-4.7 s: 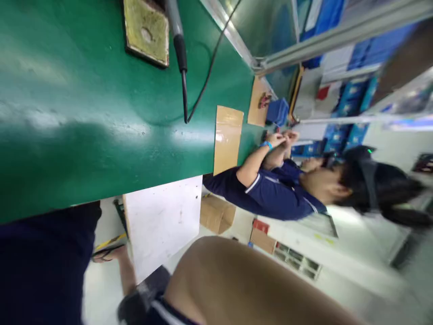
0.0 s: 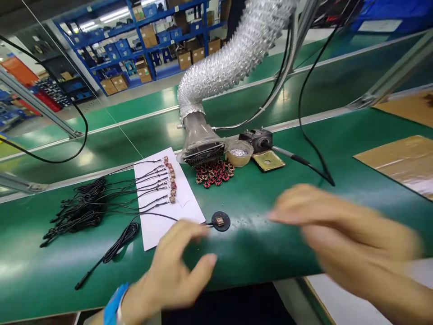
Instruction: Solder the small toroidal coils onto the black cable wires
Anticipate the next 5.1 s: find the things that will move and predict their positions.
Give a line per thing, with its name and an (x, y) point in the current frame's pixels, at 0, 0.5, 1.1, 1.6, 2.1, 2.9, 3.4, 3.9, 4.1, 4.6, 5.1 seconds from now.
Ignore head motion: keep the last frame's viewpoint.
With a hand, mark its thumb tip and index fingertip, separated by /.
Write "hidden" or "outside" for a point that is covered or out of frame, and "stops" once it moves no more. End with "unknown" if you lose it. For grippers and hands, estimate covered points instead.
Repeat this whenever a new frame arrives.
black cable with bundled cord: (123, 240) (125, 236) (123, 232) (126, 228) stops
small copper-wound toroidal coil: (220, 220) (217, 220) (207, 208) (210, 209) (210, 209) (211, 211) (211, 214) (210, 212) (210, 212) (213, 217) (217, 221)
left hand: (210, 257)/(206, 234) (214, 229)/(213, 225) (195, 220)/(197, 221) (197, 221)/(200, 221) (198, 221)/(201, 225) (200, 224)/(202, 229) (200, 228)/(201, 231) (201, 230)/(200, 235) (199, 224)/(198, 229) (204, 228)/(200, 231) (208, 226)/(207, 230)
right hand: (302, 226)/(289, 226) (224, 226)/(224, 226) (209, 217)/(205, 214) (207, 217)/(211, 220) (205, 217)/(207, 220) (208, 220)/(208, 223) (208, 224)/(208, 225) (204, 223)/(207, 229) (202, 223)/(206, 225) (211, 228)/(212, 228) (221, 234)/(214, 225)

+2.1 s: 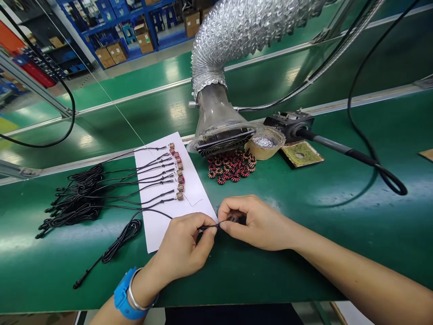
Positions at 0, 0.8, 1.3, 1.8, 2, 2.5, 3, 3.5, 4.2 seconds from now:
black cable with bundled cord: (124, 237) (126, 236) (126, 237) (125, 236) (125, 237) (124, 239) (124, 240) (133, 236) (140, 231)
small copper-wound toroidal coil: (232, 218) (232, 220) (233, 224) (232, 223) (232, 223) (237, 228) (241, 234) (246, 221) (246, 218)
left hand: (213, 229)/(217, 233) (215, 231)/(218, 237) (214, 235)/(215, 239) (216, 238)/(214, 244) (214, 232)/(213, 238) (223, 240)/(216, 243) (225, 235)/(223, 239) (234, 225)/(232, 230) (240, 223)/(236, 230)
right hand: (223, 224)/(225, 228) (226, 228)/(226, 231) (226, 233)/(226, 235) (222, 234)/(225, 239) (220, 233)/(224, 235) (232, 240)/(233, 240) (241, 246)/(234, 236) (249, 227)/(240, 220) (249, 218)/(247, 223)

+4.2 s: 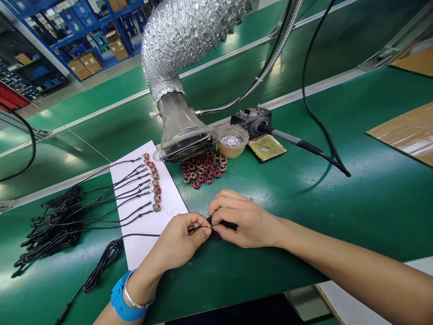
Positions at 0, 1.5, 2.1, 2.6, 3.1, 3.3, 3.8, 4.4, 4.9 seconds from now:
left hand: (212, 229)/(210, 236) (213, 229)/(207, 235) (212, 226)/(207, 229) stops

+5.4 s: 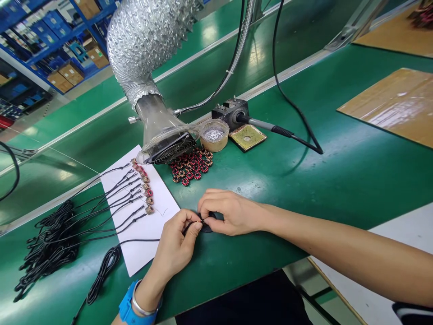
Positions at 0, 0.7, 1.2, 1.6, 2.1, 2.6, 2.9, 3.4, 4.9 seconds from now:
black cable with bundled cord: (108, 265) (105, 267) (106, 263) (106, 264) (97, 278) (95, 281) (95, 280) (96, 278) (95, 277)
gray and black soldering iron: (262, 125) (262, 125) (262, 125) (262, 125) (267, 120) (295, 121) (282, 220) (278, 226) (239, 223)
left hand: (199, 222)/(199, 226) (204, 226)/(203, 228) (201, 230)/(203, 233) (202, 229)/(202, 230) (196, 228)/(198, 229) (196, 225)/(198, 226) (197, 225)/(198, 227) (197, 225)/(198, 228) (203, 234)/(201, 225)
right hand: (208, 219)/(207, 224) (209, 218)/(207, 222) (210, 222)/(209, 228) (210, 220)/(209, 226) (279, 124)/(280, 124) (276, 121)/(277, 120) (249, 215)/(248, 210) (244, 226)/(240, 225) (203, 227)/(204, 223)

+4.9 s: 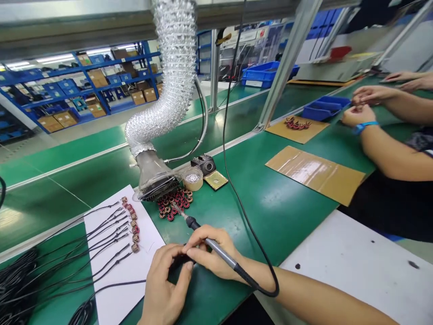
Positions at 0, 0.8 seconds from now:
black cable with bundled cord: (83, 313) outside
gray and black soldering iron: (215, 246) (229, 245)
left hand: (188, 262)/(187, 253) (183, 264)/(188, 267)
right hand: (189, 251)/(189, 247) (207, 240)/(209, 235)

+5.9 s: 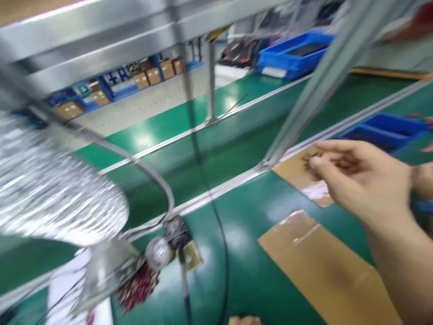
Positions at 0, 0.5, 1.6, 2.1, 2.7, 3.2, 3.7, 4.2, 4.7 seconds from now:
gray and black soldering iron: (184, 275) (184, 275) (184, 275) (184, 275) (184, 275) (201, 272) outside outside outside
right hand: (311, 152)/(313, 139) outside outside outside outside (189, 267)/(197, 259) unknown

